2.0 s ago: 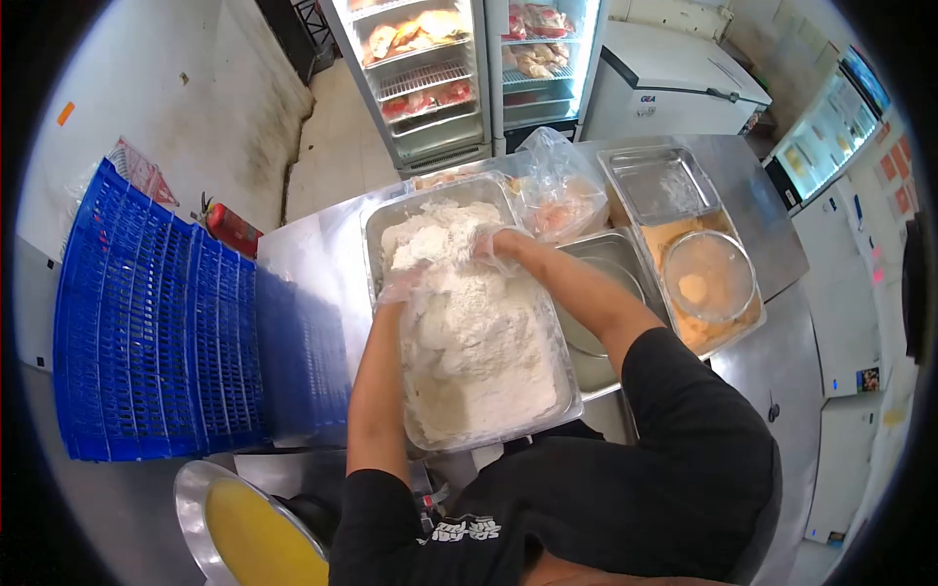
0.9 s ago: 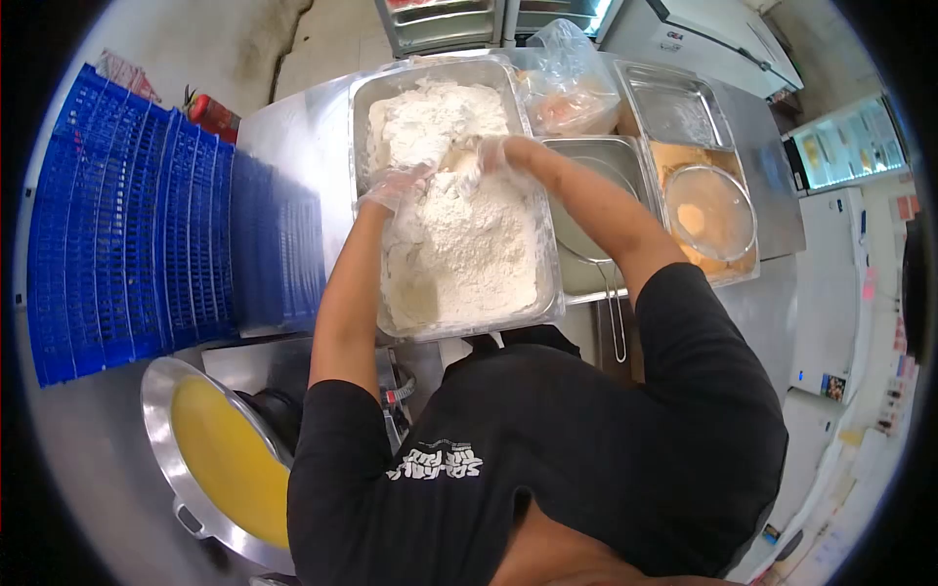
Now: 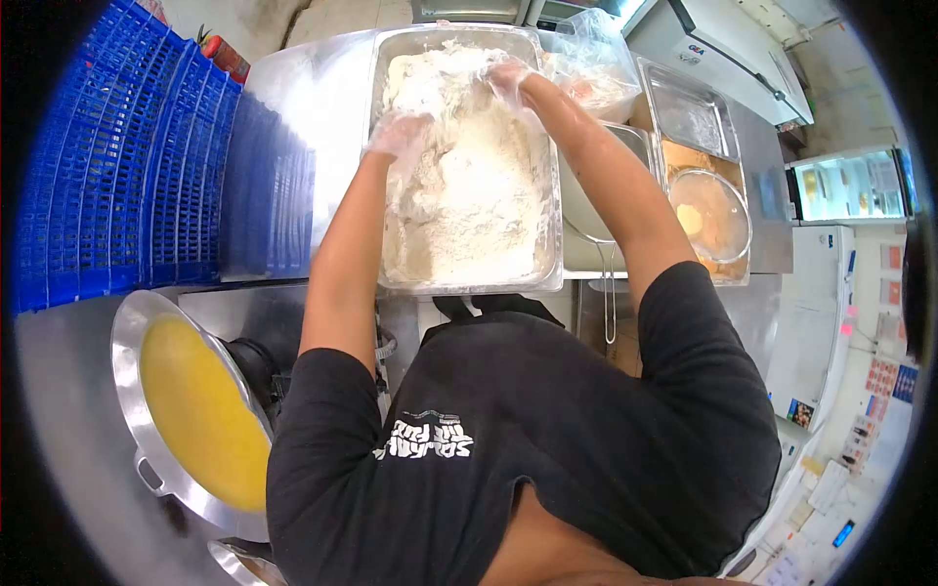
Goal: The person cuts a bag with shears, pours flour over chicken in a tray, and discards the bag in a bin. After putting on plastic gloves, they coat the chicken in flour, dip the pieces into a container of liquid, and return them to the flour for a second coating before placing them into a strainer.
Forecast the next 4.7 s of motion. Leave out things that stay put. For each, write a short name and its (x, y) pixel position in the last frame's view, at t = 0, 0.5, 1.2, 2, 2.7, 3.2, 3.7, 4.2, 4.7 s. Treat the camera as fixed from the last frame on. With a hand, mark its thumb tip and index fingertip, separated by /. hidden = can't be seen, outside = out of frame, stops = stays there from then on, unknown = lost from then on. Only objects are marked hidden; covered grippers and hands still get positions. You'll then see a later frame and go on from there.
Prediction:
left hand: (433, 128)/(420, 124) (439, 203)/(442, 187) (402, 134)/(413, 124) (431, 232)/(426, 211) (446, 225)/(418, 207) (438, 258)/(432, 238) (449, 214)/(427, 213) (455, 252)/(444, 231) (451, 254)/(446, 245)
right hand: (482, 84)/(486, 88) (487, 216)/(488, 202) (472, 94)/(470, 76) (480, 196)/(475, 159) (488, 164)/(490, 136) (495, 215)/(486, 185) (486, 173)/(489, 169) (505, 229)/(504, 218) (482, 245)/(480, 236)

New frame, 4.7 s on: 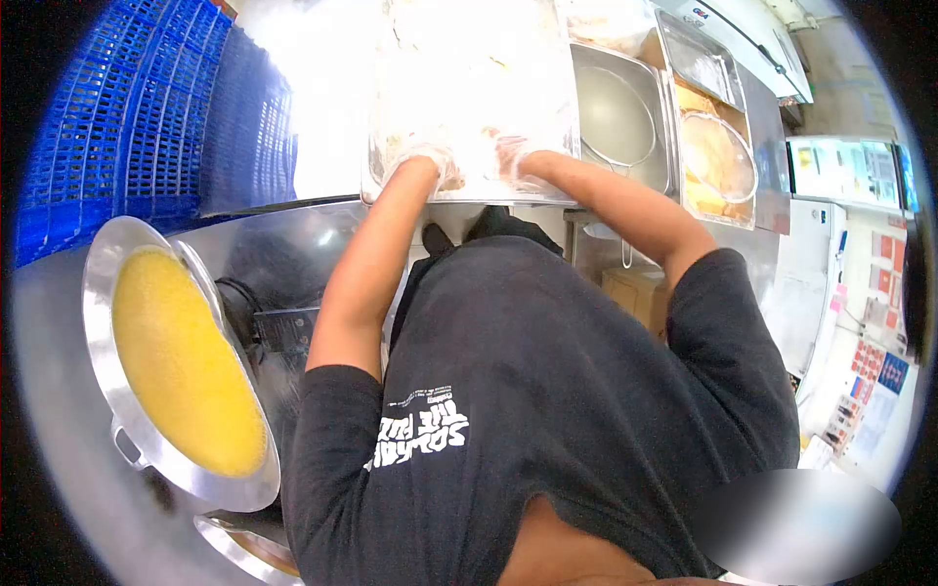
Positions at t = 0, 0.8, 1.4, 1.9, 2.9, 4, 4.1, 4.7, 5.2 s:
left hand: (459, 165)/(452, 159) (435, 157)/(437, 154) (450, 151)/(443, 135) (463, 141)/(450, 109) (427, 90)/(422, 78) (475, 156)/(469, 133) (490, 158)/(484, 144) (458, 122)/(450, 105) (447, 119)/(441, 101)
right hand: (490, 162)/(488, 154) (491, 174)/(497, 169) (514, 40)/(510, 37) (482, 127)/(483, 84) (490, 55)/(500, 48) (467, 95)/(470, 86) (474, 107)/(474, 97) (511, 114)/(507, 103) (493, 109)/(486, 95)

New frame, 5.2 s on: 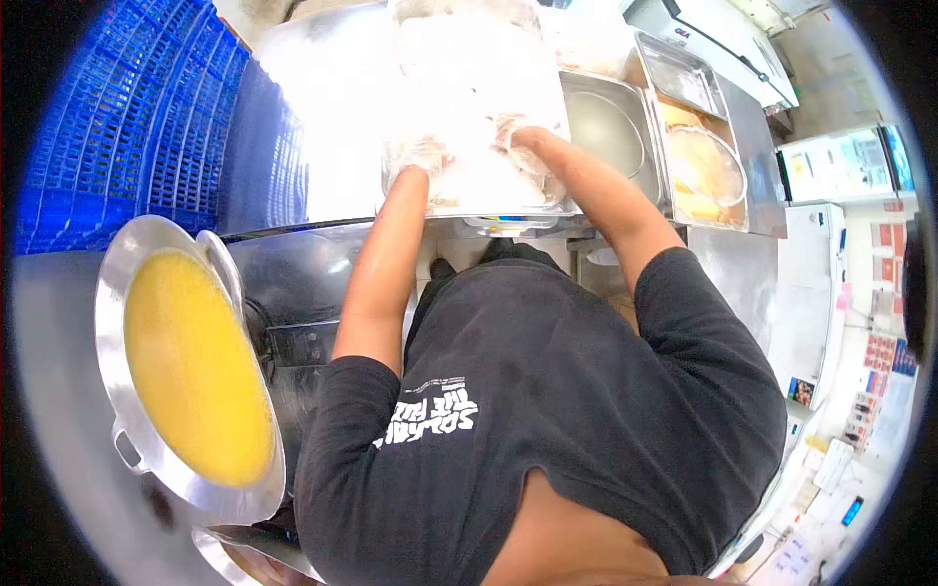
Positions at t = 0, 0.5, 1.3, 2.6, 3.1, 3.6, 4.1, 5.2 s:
flour-coated chicken piece: hidden hidden (467, 100) (614, 129) (601, 130) (601, 130) (601, 130) hidden
flour-coated chicken piece: hidden hidden (517, 78) (632, 116) (626, 136) (626, 136) (626, 136) hidden
left hand: (451, 144)/(445, 129) (478, 158)/(468, 143) (491, 75)/(477, 60) (628, 107)/(611, 97) (469, 129)/(474, 118) (473, 186)/(457, 182) (441, 157)/(430, 154) (468, 120)/(455, 117)
right hand: (492, 135)/(485, 123) (508, 114)/(496, 97) (513, 75)/(506, 59) (633, 114)/(631, 107) (542, 140)/(526, 123) (511, 192)/(502, 179) (503, 151)/(502, 145) (504, 105)/(503, 81)

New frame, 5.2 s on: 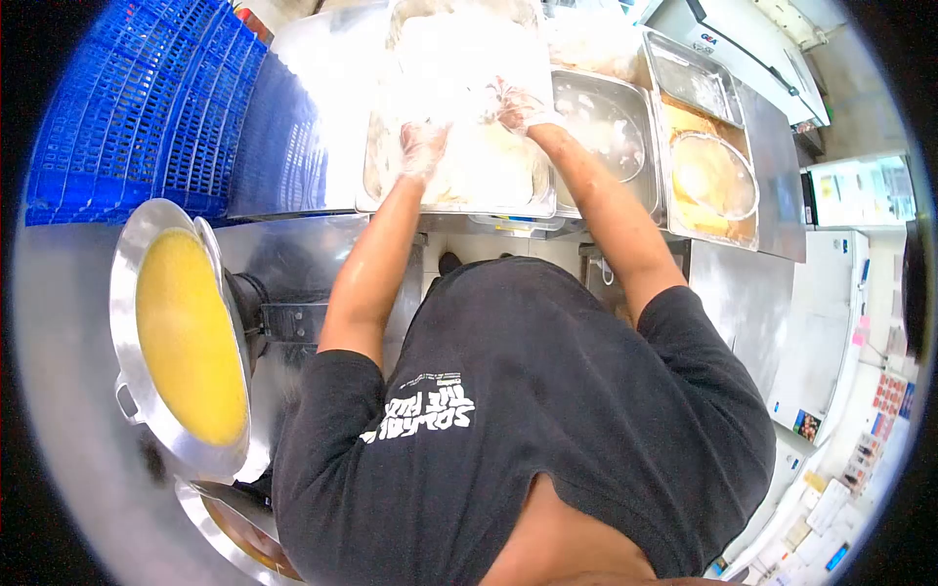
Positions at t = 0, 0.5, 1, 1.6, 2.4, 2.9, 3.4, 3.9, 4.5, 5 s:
flour-coated chicken piece: (427, 132) (432, 137) (504, 91) (591, 120) hidden hidden hidden hidden hidden hidden
flour-coated chicken piece: (492, 103) (488, 114) (571, 85) (623, 109) hidden hidden hidden hidden hidden hidden
flour-coated chicken piece: hidden hidden hidden hidden hidden hidden (412, 128) (429, 130) (568, 85) (600, 124)
flour-coated chicken piece: hidden hidden hidden hidden hidden hidden (490, 129) (468, 114) (620, 92) (629, 141)
left hand: (450, 119)/(440, 116) (439, 118)/(440, 111) (527, 87)/(514, 85) (608, 137)/(598, 136) (446, 164)/(433, 152) (422, 144)/(422, 146) (432, 122)/(414, 122) (442, 108)/(433, 106) (578, 87)/(556, 87) (596, 122)/(588, 110)
right hand: (488, 104)/(490, 80) (468, 102)/(487, 87) (575, 95)/(569, 80) (621, 105)/(617, 99) (469, 152)/(469, 140) (484, 131)/(489, 129) (482, 135)/(488, 129) (454, 115)/(457, 108) (617, 100)/(619, 96) (627, 147)/(628, 137)

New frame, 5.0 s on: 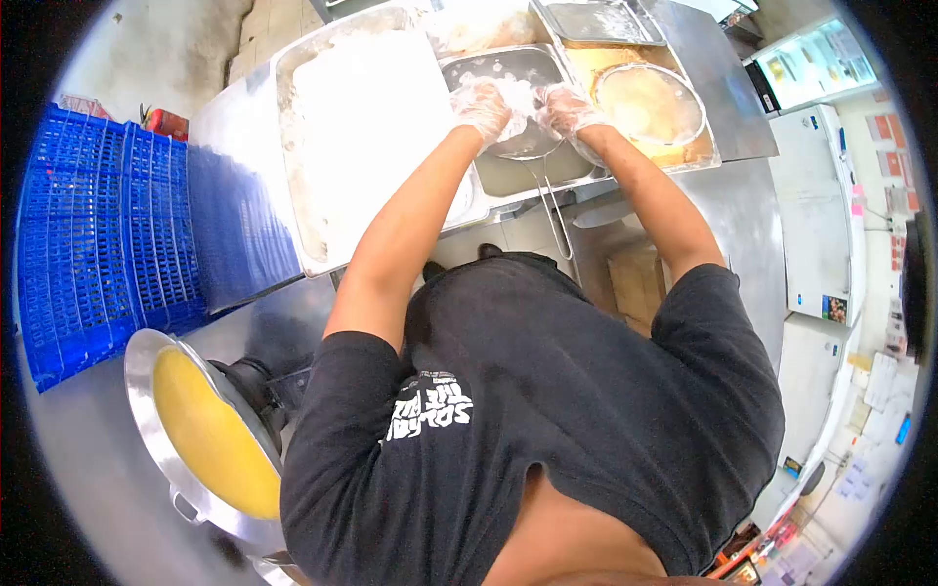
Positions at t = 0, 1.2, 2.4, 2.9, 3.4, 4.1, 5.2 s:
flour-coated chicken piece: hidden hidden hidden (340, 165) (330, 162) (331, 140) (477, 106)
flour-coated chicken piece: hidden hidden hidden (384, 115) (386, 107) (415, 83) (507, 92)
left hand: (502, 101)/(491, 91) (330, 150)/(326, 145) (356, 162)/(345, 158) (363, 156)/(344, 152) (341, 134)/(336, 134) (332, 128)/(328, 119) (480, 116)/(467, 109)
right hand: (541, 115)/(540, 103) (363, 165)/(351, 140) (381, 128)/(393, 120) (374, 107)/(386, 101) (365, 104)/(364, 72) (404, 68)/(411, 40) (481, 53)/(478, 46)

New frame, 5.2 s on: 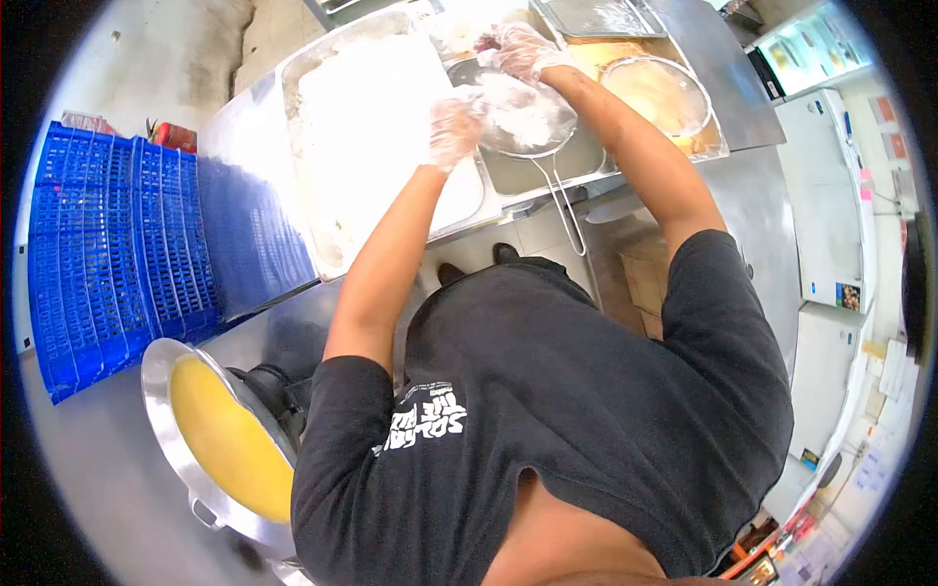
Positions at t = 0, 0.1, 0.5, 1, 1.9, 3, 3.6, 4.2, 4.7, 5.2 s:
flour-coated chicken piece: hidden hidden hidden hidden hidden hidden (405, 132) (405, 131) (466, 74) (518, 90)
left hand: (487, 116)/(474, 109) (435, 134)/(423, 122) (395, 212)/(390, 207) (374, 127)/(362, 110) (341, 124)/(335, 115) (387, 199)/(376, 197) (366, 168)/(351, 160) (371, 131)/(367, 149) (383, 143)/(363, 150) (369, 197)/(357, 187)
right hand: (484, 53)/(481, 46) (445, 78)/(438, 71) (416, 195)/(412, 186) (394, 118)/(400, 94) (396, 189)/(387, 171) (410, 174)/(408, 165) (401, 136)/(400, 121) (388, 123)/(395, 110) (456, 65)/(466, 54) (518, 77)/(517, 70)

